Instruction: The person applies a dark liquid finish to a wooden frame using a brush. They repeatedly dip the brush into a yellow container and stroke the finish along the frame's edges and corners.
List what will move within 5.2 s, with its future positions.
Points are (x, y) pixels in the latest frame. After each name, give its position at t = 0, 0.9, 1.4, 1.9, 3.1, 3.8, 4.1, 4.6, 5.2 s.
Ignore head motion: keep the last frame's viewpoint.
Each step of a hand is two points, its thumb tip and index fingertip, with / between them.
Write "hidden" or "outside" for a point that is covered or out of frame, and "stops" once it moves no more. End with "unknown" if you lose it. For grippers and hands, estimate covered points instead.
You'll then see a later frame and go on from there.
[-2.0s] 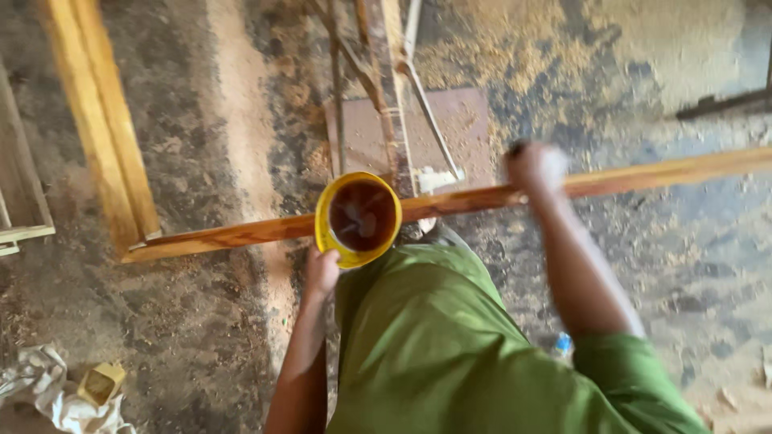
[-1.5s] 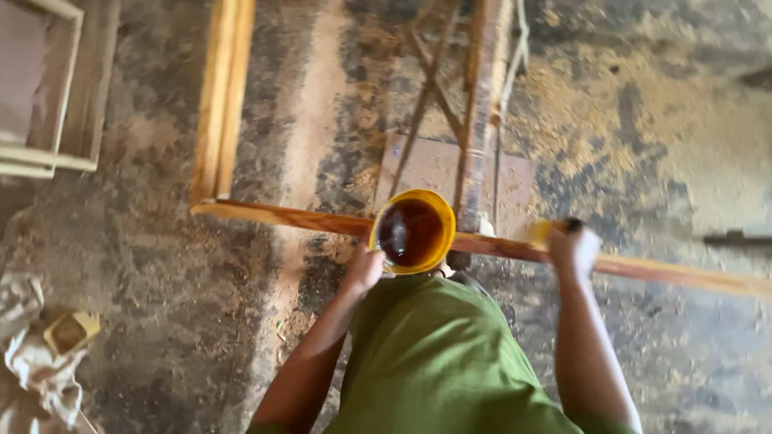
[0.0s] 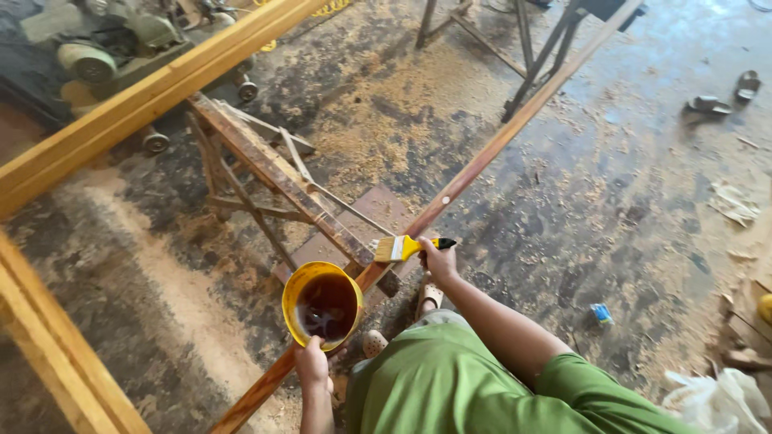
yellow plastic container: (322, 306) (324, 305) (324, 305) (327, 304) (325, 306) (384, 279) (441, 245) (548, 175) (623, 112)
yellow and black paintbrush: (408, 247) (407, 246) (407, 245) (410, 246) (409, 245) (458, 231) (518, 211) (694, 145) (685, 65)
left hand: (320, 335)/(320, 324) (323, 336)/(317, 320) (322, 338)/(313, 318) (325, 337)/(314, 317) (326, 339)/(325, 322) (376, 310)/(387, 303) (429, 270)/(438, 266) (530, 195)/(535, 198) (595, 115)/(590, 105)
right hand: (422, 239)/(422, 247) (422, 238)/(421, 242) (421, 236)/(421, 240) (423, 235)/(425, 238) (423, 234)/(424, 239) (475, 227)/(473, 231) (537, 209)/(534, 213) (718, 150)/(712, 148) (687, 60)/(690, 64)

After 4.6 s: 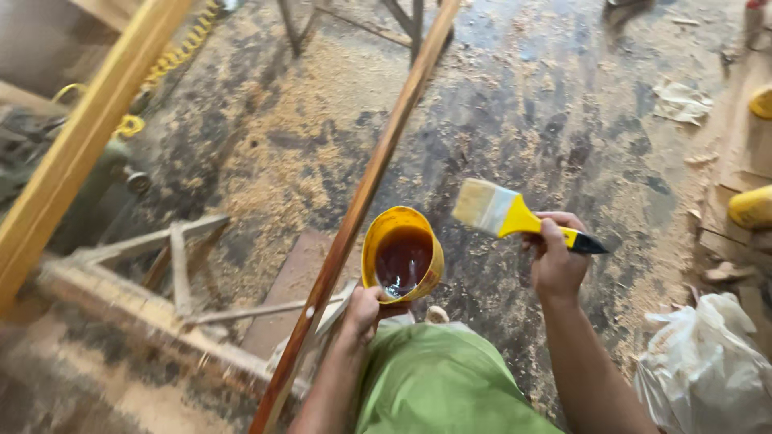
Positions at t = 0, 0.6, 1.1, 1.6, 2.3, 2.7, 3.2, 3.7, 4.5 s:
yellow plastic container: (403, 256) (472, 137) (524, 39) outside outside outside outside outside outside
yellow and black paintbrush: (519, 217) (494, 96) outside outside outside outside outside outside outside
left hand: (386, 292)/(397, 287) (438, 157)/(438, 134) (501, 51)/(499, 40) outside outside outside outside outside outside
right hand: (545, 219)/(539, 216) (494, 91)/(501, 92) outside outside outside outside outside outside outside

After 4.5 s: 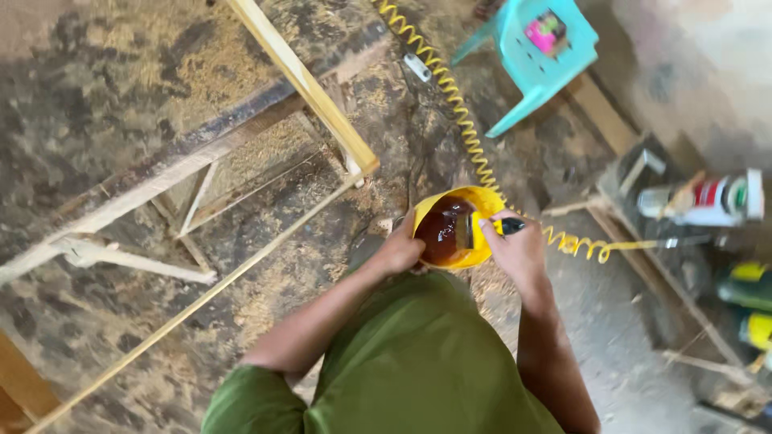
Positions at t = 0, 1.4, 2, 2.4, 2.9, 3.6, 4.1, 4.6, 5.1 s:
yellow plastic container: (457, 228) outside (363, 46) (379, 39) (397, 61) (371, 71) (373, 41) (348, 34) (345, 42)
yellow and black paintbrush: (485, 229) outside outside outside (304, 58) (224, 14) (229, 22) (254, 53) outside
left hand: (418, 244)/(411, 207) (366, 15)/(323, 26) (404, 31)/(380, 60) (416, 12)/(398, 34) (437, 35)/(419, 60) (412, 43)/(393, 74) outside/(397, 30) outside/(362, 12) outside/(362, 30)
right hand: (483, 221)/(493, 221) outside outside outside (292, 63)/(298, 49) (220, 27)/(217, 22) (219, 30)/(218, 23) (251, 62)/(250, 48) outside

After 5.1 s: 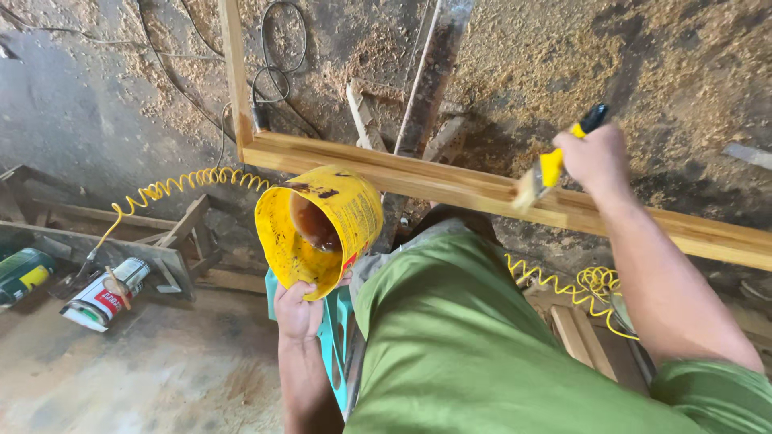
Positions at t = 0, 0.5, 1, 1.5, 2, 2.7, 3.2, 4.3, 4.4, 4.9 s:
yellow plastic container: (318, 230) (313, 237) (314, 231) (308, 241) (312, 231) (345, 221) (340, 243) (413, 162) (411, 162) (404, 162)
yellow and black paintbrush: (556, 160) (370, 102) (553, 150) (357, 117) (480, 145) (647, 187) (473, 143) (656, 186) (729, 198) (546, 164)
left hand: (310, 286)/(309, 251) (311, 296)/(308, 260) (308, 291)/(307, 255) (308, 303)/(307, 267) (308, 291)/(307, 257) (332, 282)/(330, 251) (337, 300)/(333, 261) (381, 217)/(386, 185) (380, 216)/(383, 186) (379, 220)/(380, 193)
right hand: (552, 137)/(559, 144) (377, 86)/(384, 98) (536, 139)/(543, 142) (360, 115)/(372, 119) (464, 143)/(466, 139) (630, 169)/(644, 183) (481, 125)/(482, 133) (680, 165)/(678, 170) (759, 183)/(761, 186) (557, 155)/(563, 164)

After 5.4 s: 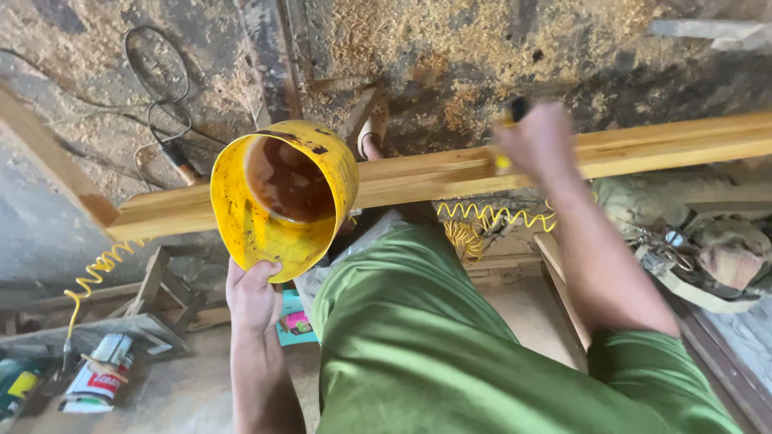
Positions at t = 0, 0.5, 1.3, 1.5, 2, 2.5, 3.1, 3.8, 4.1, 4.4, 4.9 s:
yellow plastic container: (283, 199) (266, 214) (291, 206) (298, 203) (307, 206) (306, 213) (296, 259) (229, 305) (238, 304) (313, 306) (347, 314)
yellow and black paintbrush: (507, 139) (550, 129) (711, 105) (616, 100) (645, 92) (486, 115) (395, 138) (449, 143) (584, 240) (506, 322) (497, 279)
left hand: (271, 268)/(263, 238) (261, 280)/(252, 252) (283, 274)/(277, 249) (290, 272)/(283, 248) (297, 272)/(289, 245) (297, 277)/(290, 252) (300, 317)/(279, 278) (239, 351)/(217, 319) (227, 337)/(201, 298) (281, 324)/(287, 293) (307, 350)/(321, 315)
right hand: (499, 125)/(514, 133) (534, 126)/(547, 125) (706, 87)/(721, 91) (611, 102)/(635, 110) (648, 73)/(664, 69) (506, 96)/(511, 99) (382, 127)/(398, 131) (453, 126)/(466, 134) (595, 250)/(594, 251) (519, 331)/(518, 331) (511, 281)/(507, 282)

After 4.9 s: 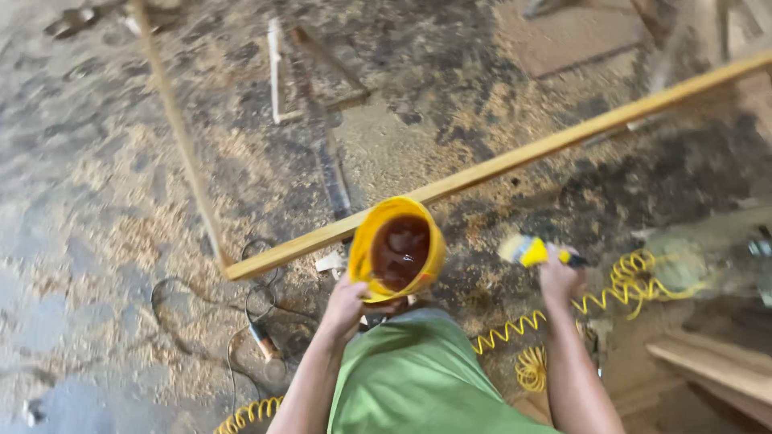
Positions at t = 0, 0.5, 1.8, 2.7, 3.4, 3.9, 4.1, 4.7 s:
yellow plastic container: (396, 248) (243, 295) (33, 127) outside outside outside outside outside
yellow and black paintbrush: (538, 252) (340, 227) (148, 68) outside outside outside outside outside
left hand: (369, 294)/(377, 263) (225, 338)/(233, 307) outside/(21, 146) outside/(1, 9) outside outside outside outside
right hand: (549, 246)/(549, 253) (353, 215)/(354, 220) (162, 79)/(160, 72) outside outside outside outside outside

